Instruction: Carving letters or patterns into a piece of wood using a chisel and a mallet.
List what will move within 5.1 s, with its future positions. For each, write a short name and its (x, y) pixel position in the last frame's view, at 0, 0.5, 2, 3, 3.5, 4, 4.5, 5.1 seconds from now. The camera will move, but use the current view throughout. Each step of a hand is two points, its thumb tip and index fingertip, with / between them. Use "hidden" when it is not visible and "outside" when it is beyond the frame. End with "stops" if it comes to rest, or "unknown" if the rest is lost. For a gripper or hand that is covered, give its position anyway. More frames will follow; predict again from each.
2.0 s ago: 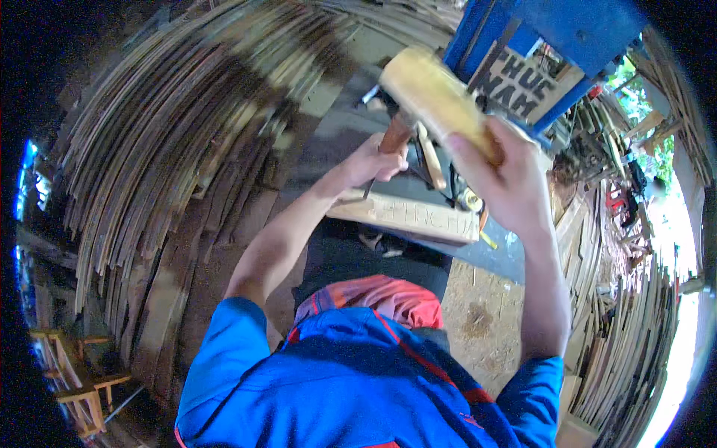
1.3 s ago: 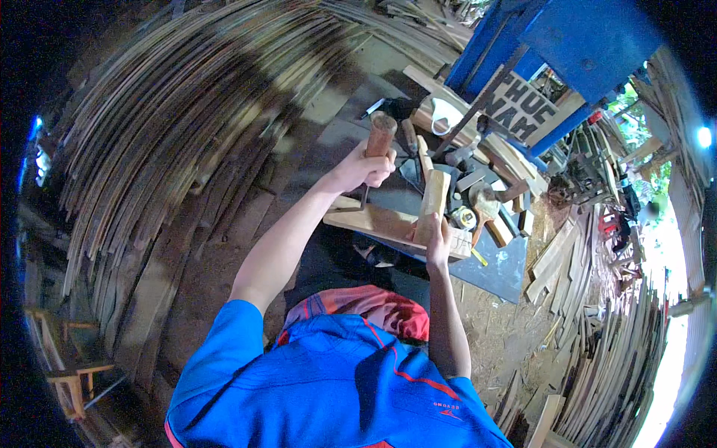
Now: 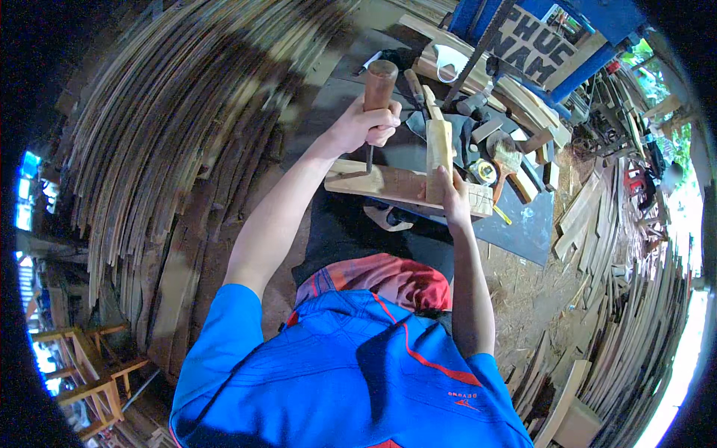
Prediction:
wooden-handled chisel: (374, 118) (389, 130) (384, 131) (300, 154) (296, 162) (374, 116) (384, 113) (387, 105)
pale wooden block mallet: (439, 160) (438, 159) (432, 95) (451, 151) (487, 163) stops
left hand: (396, 120)/(377, 123) (412, 142)/(403, 141) (411, 135)/(398, 137) (302, 129)/(300, 147) (284, 129)/(284, 153) (390, 115)/(384, 105) (406, 95)/(403, 94) (407, 78)/(396, 98)
right hand: (442, 169)/(433, 171) (441, 164)/(432, 169) (457, 149)/(478, 134) (450, 161)/(442, 159) (485, 171)/(480, 170) stops

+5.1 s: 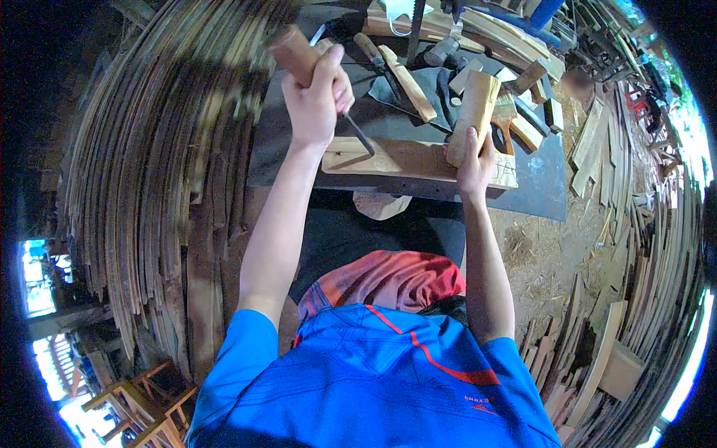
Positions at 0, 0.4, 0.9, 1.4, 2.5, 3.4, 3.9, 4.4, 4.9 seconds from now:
wooden-handled chisel: (323, 90) (342, 82) (362, 86) (367, 92) (376, 99) (303, 97) (314, 110) (284, 115) (320, 94)
pale wooden block mallet: (474, 116) (474, 117) (475, 117) (522, 16) (460, 23) (456, 109) (461, 119) stops
left hand: (336, 49)/(332, 77) (361, 50)/(351, 64) (388, 62)/(368, 61) (403, 68)/(375, 65) (414, 79)/(389, 74) (303, 70)/(309, 97) (333, 85)/(320, 104) (283, 90)/(282, 108) (325, 67)/(318, 87)
right hand: (471, 129)/(471, 125) (472, 132)/(471, 129) (471, 129)/(472, 125) (516, 50)/(515, 15) (474, 71)/(498, 63) (460, 123)/(452, 123) (462, 134)/(456, 131) stops

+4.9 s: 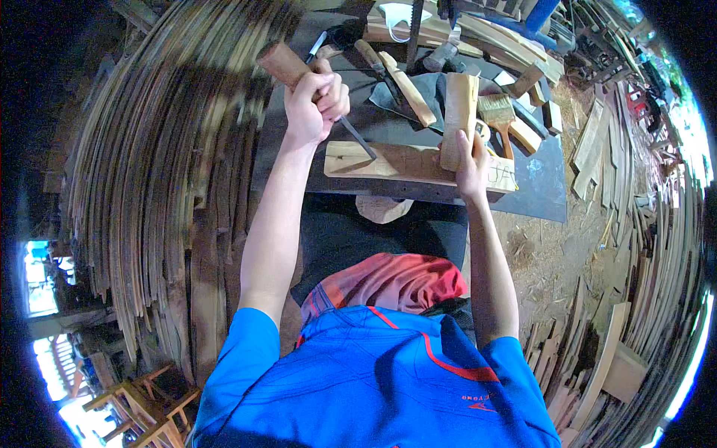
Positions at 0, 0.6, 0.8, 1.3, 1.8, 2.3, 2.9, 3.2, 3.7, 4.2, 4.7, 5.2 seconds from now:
wooden-handled chisel: (320, 100) (312, 99) (314, 96) (316, 94) (320, 92) (329, 91) (344, 98) (341, 98) (318, 114) (289, 131) (317, 100) (341, 85)
pale wooden block mallet: (459, 120) (459, 120) (457, 119) (457, 120) (456, 121) (455, 115) outside outside (343, 13) (447, 137) stops
left hand: (325, 74)/(319, 93) (312, 66)/(305, 87) (316, 63)/(309, 83) (318, 62)/(310, 83) (324, 60)/(317, 81) (339, 61)/(331, 82) (366, 78)/(354, 88) (362, 80)/(354, 87) (316, 83)/(307, 101) (278, 109)/(278, 127) (325, 77)/(312, 97) (359, 54)/(342, 73)
right hand: (462, 132)/(455, 134) (458, 132)/(452, 133) (458, 132)/(453, 132) (458, 132)/(451, 136) (456, 133)/(451, 137) (452, 129)/(451, 130) (448, 3)/outside outside (374, 78)/(418, 56) (453, 152)/(443, 155) (456, 153)/(441, 162) (456, 149)/(441, 155)

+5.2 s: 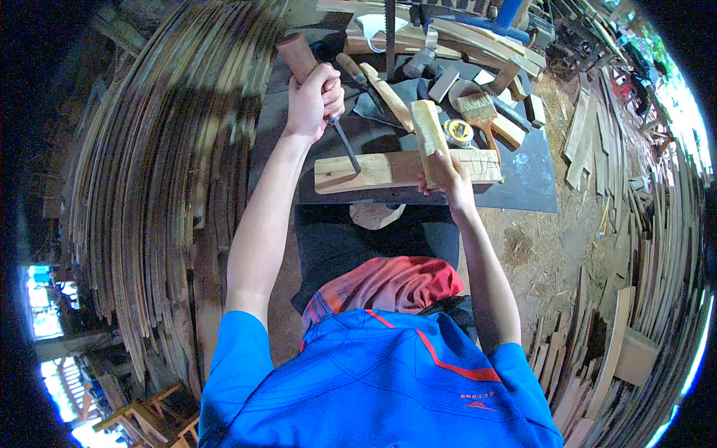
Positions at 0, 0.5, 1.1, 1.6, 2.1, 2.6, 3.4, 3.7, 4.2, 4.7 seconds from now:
wooden-handled chisel: (322, 101) (325, 119) (328, 123) (335, 126) (322, 147) (256, 186) (298, 123) (305, 115) (329, 114) (309, 113)
pale wooden block mallet: (431, 143) (436, 145) outside (319, 36) (429, 84) (415, 107) stops
left hand: (336, 69)/(321, 89) (346, 94)/(336, 110) (350, 100)/(343, 114) (360, 100)/(354, 116) (346, 130)/(338, 142) (232, 175)/(244, 187) (303, 95)/(297, 116) (311, 87)/(304, 108) (350, 93)/(331, 111) (318, 90)/(308, 110)
right hand: (439, 152)/(426, 159) (445, 158)/(434, 164) (506, 41)/(497, 17) (377, 85)/(415, 59) (439, 106)/(433, 103) (422, 122)/(417, 123) stops

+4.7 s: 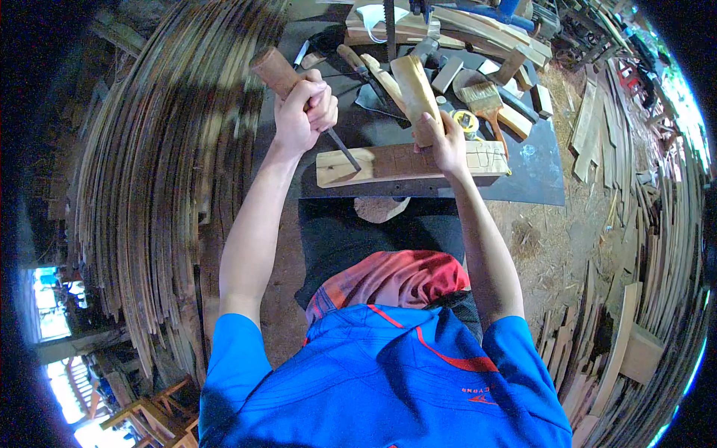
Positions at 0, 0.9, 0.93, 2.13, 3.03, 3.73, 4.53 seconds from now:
wooden-handled chisel: (308, 105) (308, 110) (309, 113) (302, 116) (298, 117) (292, 116) (315, 104)
left hand: (317, 82)/(308, 102) (319, 86)/(312, 103) (319, 86)/(313, 102) (311, 89)/(302, 110) (302, 88)/(294, 110) (295, 87)/(288, 108) (328, 75)/(313, 95)

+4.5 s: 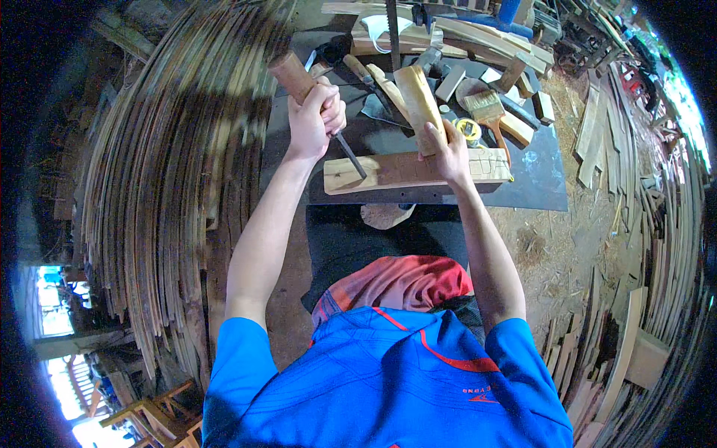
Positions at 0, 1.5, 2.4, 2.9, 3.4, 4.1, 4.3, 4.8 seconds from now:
wooden-handled chisel: (322, 113) (315, 135) (301, 135) (304, 126) (315, 129) (322, 133) (307, 139) (317, 141)
pale wooden block mallet: (422, 110) (307, 67) (418, 116) (417, 121) (381, 27) outside (327, 50) (347, 74)
left hand: (334, 85)/(320, 105) (317, 103)/(309, 119) (308, 117)/(300, 136) (313, 114)/(304, 131) (331, 114)/(317, 127) (331, 116)/(332, 104) (317, 122)/(314, 108) (330, 124)/(326, 125)
right hand: (427, 124)/(425, 128) (336, 114)/(386, 83) (426, 131)/(425, 134) (425, 139)/(427, 142) (407, 80)/(426, 52) (371, 82)/(421, 57) (358, 125)/(397, 91) (378, 134)/(404, 99)

